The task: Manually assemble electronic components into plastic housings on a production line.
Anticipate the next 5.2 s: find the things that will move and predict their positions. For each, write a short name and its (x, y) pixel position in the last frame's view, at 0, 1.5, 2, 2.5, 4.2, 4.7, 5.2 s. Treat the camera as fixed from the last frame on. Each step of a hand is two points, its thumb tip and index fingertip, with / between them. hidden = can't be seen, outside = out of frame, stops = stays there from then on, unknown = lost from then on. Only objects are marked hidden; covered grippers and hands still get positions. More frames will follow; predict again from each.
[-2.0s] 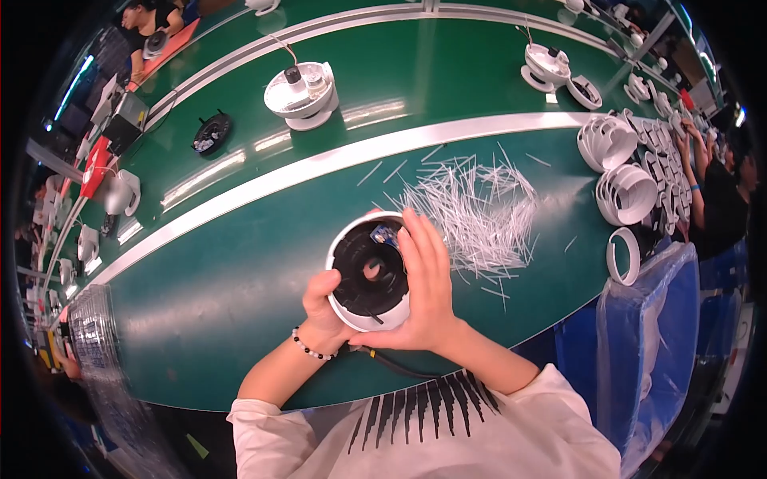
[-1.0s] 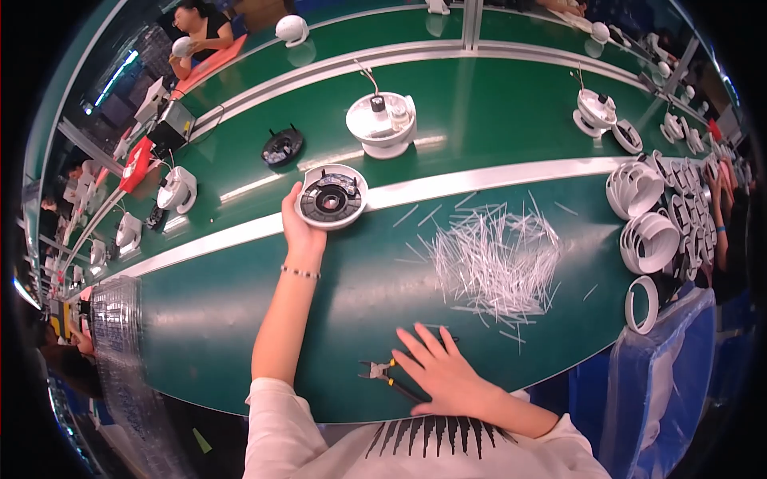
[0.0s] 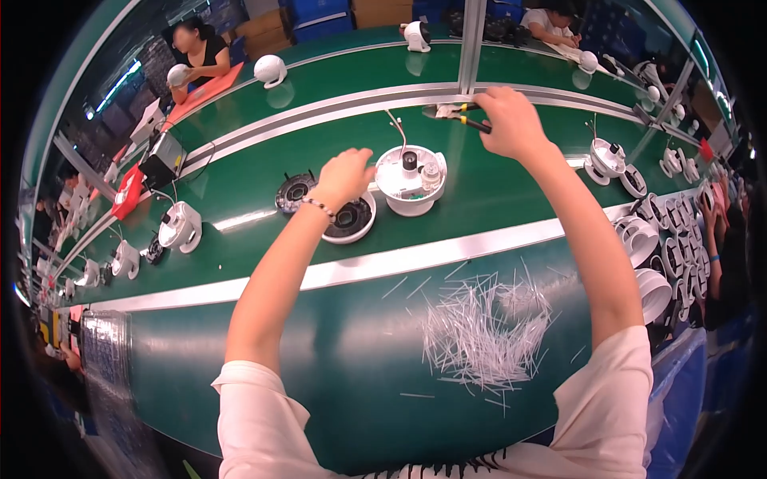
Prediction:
black and yellow cutting pliers: (460, 114) (550, 123) (424, 432) (433, 419) (412, 417) stops
black disc with blue circuit board: (295, 194) hidden (340, 193) (311, 331) (312, 329) (305, 341) (365, 368)
white plastic ring: (629, 352) (629, 352) (629, 352) (629, 352) (631, 349) (614, 352) (579, 360)
left hand: (371, 169)/(368, 158) (371, 158)/(383, 117) (331, 191)/(320, 173) (300, 342)/(297, 326) (296, 339)/(295, 321) (297, 350)/(289, 325) (331, 364)/(340, 346)
right hand: (489, 126)/(483, 108) (553, 142)/(553, 132) (446, 429)/(441, 413) (429, 456)/(437, 441) (610, 366)/(615, 358) (594, 369)/(605, 359) (570, 362)/(600, 336)

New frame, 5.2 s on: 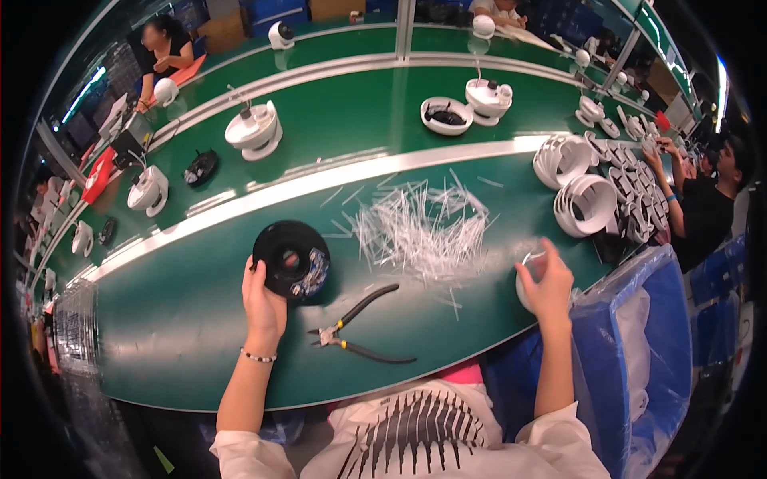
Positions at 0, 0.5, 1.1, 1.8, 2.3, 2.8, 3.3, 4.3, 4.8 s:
black and yellow cutting pliers: (346, 333) (346, 333) (346, 333) (346, 333) (346, 333) (346, 333) (346, 333) (346, 333) (282, 369)
black disc with blue circuit board: (290, 260) (305, 268) (311, 245) (313, 271) (307, 279) (290, 292) (273, 292) (363, 87) (363, 87)
white plastic ring: (535, 278) (552, 272) (510, 231) (322, 269) (315, 277) (299, 292) (283, 292) (368, 93) (368, 93)
left hand: (260, 260)/(270, 244) (286, 274)/(287, 248) (327, 271)/(301, 235) (277, 241)/(322, 234) (255, 248)/(323, 227) (248, 240)/(311, 241) (260, 273)/(291, 254) (270, 120)/(267, 114) (266, 92)/(266, 81)
right hand: (521, 273)/(547, 239) (530, 299)/(572, 243) (495, 276)/(525, 199) (320, 323)/(346, 218) (310, 328)/(335, 222) (317, 342)/(269, 229) (303, 337)/(270, 234) (313, 304)/(308, 236) (336, 393)/(284, 336)

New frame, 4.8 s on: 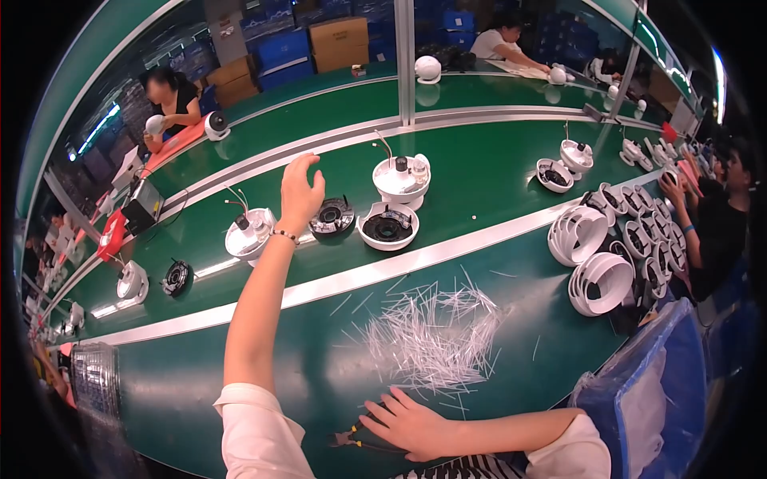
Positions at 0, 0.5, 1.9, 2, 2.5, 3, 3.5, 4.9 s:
black and yellow cutting pliers: (360, 438) (387, 214) (452, 136) (474, 125) (448, 100) (341, 168) (355, 175) (570, 338)
black disc with blue circuit board: (332, 217) (332, 217) (332, 217) (343, 215) (391, 207) (272, 373) (353, 359) (353, 359)
left hand: (317, 174)/(315, 160) (360, 170)/(359, 161) (422, 149)/(421, 151) (429, 193)/(421, 199) (392, 234)/(389, 221) (280, 409)/(275, 386) (275, 323)/(260, 305) (287, 205)/(274, 193)
right hand: (410, 454)/(365, 415) (433, 203)/(418, 185) (479, 132)/(469, 122) (494, 124)/(482, 109) (476, 104)/(459, 84) (372, 155)/(354, 146) (382, 160)/(363, 152) (569, 356)/(587, 339)

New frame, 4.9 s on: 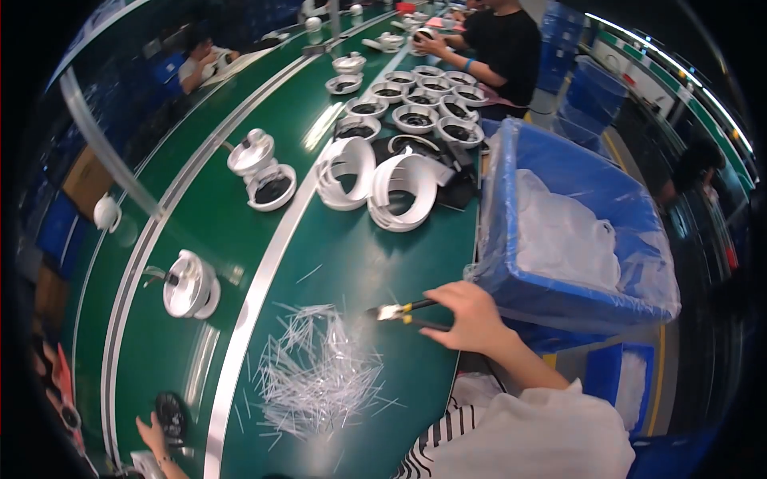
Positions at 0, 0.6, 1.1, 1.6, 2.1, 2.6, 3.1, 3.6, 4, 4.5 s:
black and yellow cutting pliers: (410, 313) (416, 278) (415, 286) stops
black disc with blue circuit board: (171, 418) (197, 385) (213, 476) (209, 461) (209, 450) (236, 457) outside outside outside outside
white plastic ring: (403, 192) (403, 192) (403, 186) (364, 312) outside outside outside outside outside outside
left hand: (150, 412)/(137, 412) (175, 389)/(178, 389) outside outside/(202, 474) (217, 465)/(203, 456) (264, 466)/(232, 458) outside/(260, 446) outside/(262, 442) outside/(260, 437) outside/(259, 451)
right hand: (428, 327)/(428, 295) (427, 293)/(439, 259) (410, 155)/(406, 140) (377, 259)/(374, 254) (379, 463)/(341, 438) outside/(289, 402) outside/(254, 430) outside/(251, 426) outside/(257, 456) outside/(252, 457)

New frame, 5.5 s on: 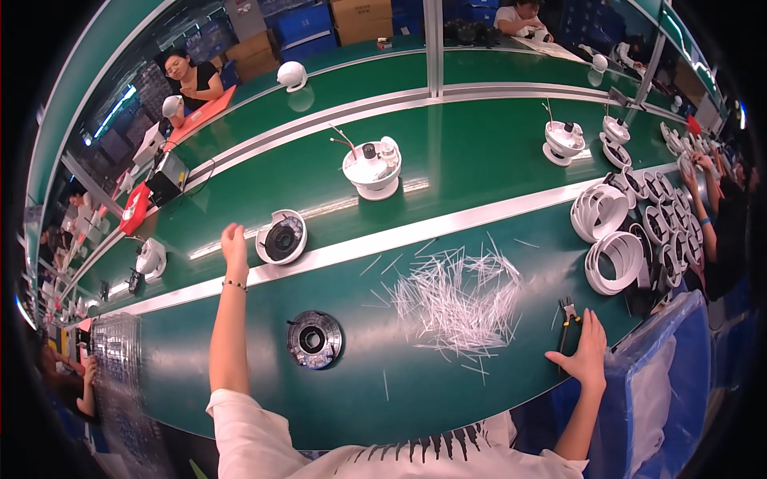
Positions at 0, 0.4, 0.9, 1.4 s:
black and yellow cutting pliers: (570, 323) (573, 324) (577, 318) (538, 255)
white camera housing with lens and wires: (373, 168) (373, 168) (416, 166) (455, 226)
left hand: (239, 223)/(238, 220) (399, 176)/(405, 193) (410, 189)/(410, 173) (421, 252)/(422, 205)
right hand: (549, 356)/(588, 309) (558, 369)/(597, 324) (575, 346)/(590, 326) (544, 287)/(565, 243)

